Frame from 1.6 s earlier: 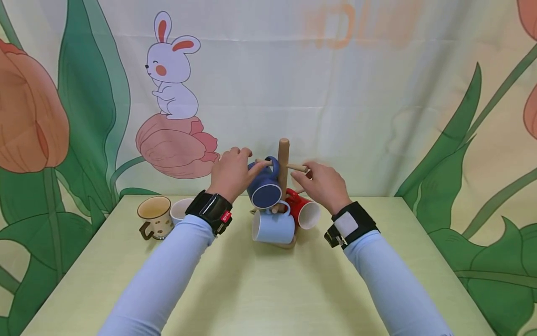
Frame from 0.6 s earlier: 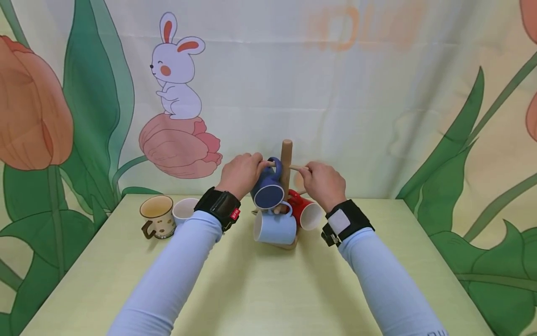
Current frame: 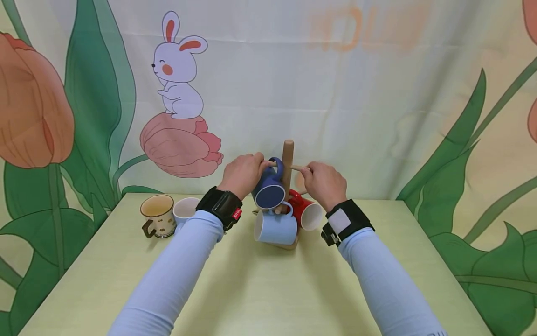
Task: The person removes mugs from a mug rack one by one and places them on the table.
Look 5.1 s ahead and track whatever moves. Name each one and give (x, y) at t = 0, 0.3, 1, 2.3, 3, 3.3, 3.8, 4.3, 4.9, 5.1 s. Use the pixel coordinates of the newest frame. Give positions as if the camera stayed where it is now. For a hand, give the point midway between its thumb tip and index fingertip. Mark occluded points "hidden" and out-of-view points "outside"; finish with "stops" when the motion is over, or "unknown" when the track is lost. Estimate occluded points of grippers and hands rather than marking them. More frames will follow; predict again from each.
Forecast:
dark blue mug: (268, 187) (269, 186) (274, 191) (286, 198) (273, 191) (273, 191) (267, 194) (267, 196) (273, 197) (277, 197)
left hand: (261, 167) (262, 167) (264, 170) (274, 176) (257, 156) (262, 150) (270, 153) (270, 155) (266, 155) (265, 156)
right hand: (293, 173) (294, 172) (296, 166) (298, 162) (294, 165) (276, 177) (272, 180) (272, 181) (278, 181) (280, 182)

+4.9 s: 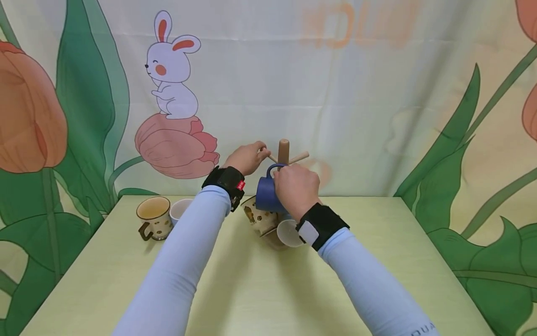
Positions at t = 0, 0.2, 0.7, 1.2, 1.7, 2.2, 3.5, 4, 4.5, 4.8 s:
dark blue mug: (270, 194) (274, 194) (281, 194) (287, 193) (292, 190) (295, 188) stops
cream patterned mug with brown handle: (261, 217) (261, 216) (265, 217) (268, 220) (272, 218) (275, 219) stops
left hand: (262, 153) (261, 154) (260, 155) (258, 158) (258, 162) (258, 164) (259, 169) (252, 174) (240, 191) (235, 215)
right hand: (274, 178) (277, 178) (282, 178) (286, 175) (289, 171) (289, 168) (290, 164) (299, 166) (311, 177) (304, 186)

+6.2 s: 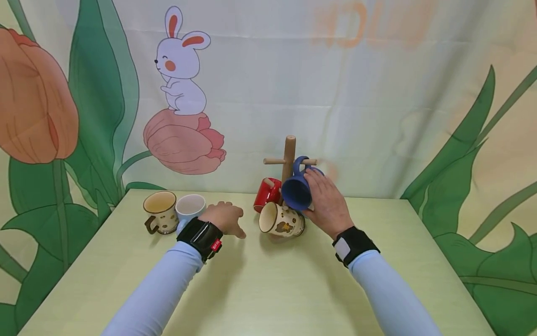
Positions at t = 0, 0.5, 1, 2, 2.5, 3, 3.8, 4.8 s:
dark blue mug: (300, 189) (310, 188) (329, 193) (298, 241) (290, 252) (289, 258) (267, 220) (225, 199)
left hand: (241, 221) (244, 220) (247, 214) (272, 213) (275, 228) (268, 237) (244, 214) (216, 204)
right hand: (293, 191) (302, 189) (314, 191) (288, 225) (281, 234) (281, 237) (299, 210) (309, 217)

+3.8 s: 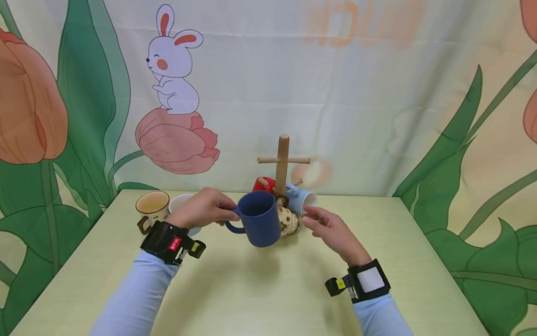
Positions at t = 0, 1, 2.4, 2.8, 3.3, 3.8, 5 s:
dark blue mug: (259, 218) (218, 198) (218, 212) (217, 207) stops
left hand: (238, 214) (210, 203) (213, 215) (214, 205) (236, 187) (257, 178) (261, 182)
right hand: (293, 209) (302, 215) (301, 219) (299, 219) (287, 210) (272, 207) (276, 206)

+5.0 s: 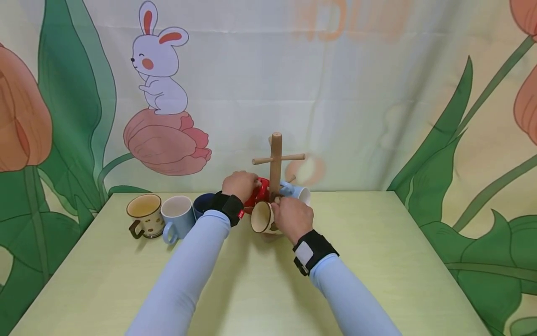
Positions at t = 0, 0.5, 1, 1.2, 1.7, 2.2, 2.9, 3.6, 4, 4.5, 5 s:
cream patterned mug with brown handle: (268, 218) (272, 219) (278, 221) (280, 221) (285, 221) stops
left hand: (255, 181) (254, 185) (255, 187) (255, 187) (255, 190) (257, 192) (251, 196) (245, 223) (245, 234) (244, 236) (243, 239)
right hand: (270, 204) (276, 205) (280, 204) (281, 203) (285, 202) (287, 200) (298, 195) (291, 214) (285, 213) stops

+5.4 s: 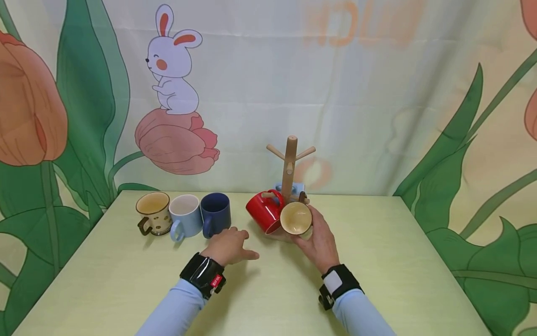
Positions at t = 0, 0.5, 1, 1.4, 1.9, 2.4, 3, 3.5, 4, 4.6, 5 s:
cream patterned mug with brown handle: (297, 218) (308, 218) (311, 223) (310, 227) (300, 236) (287, 254) (281, 268) (280, 272) (278, 263) (253, 242) (225, 231)
left hand: (249, 240) (247, 241) (248, 240) (249, 239) (252, 235) (257, 232) (266, 245) (264, 250) (258, 251) (236, 239) (213, 234)
right hand: (289, 214) (298, 214) (300, 215) (299, 217) (291, 224) (281, 240) (275, 251) (275, 255) (280, 246) (308, 243) (310, 245)

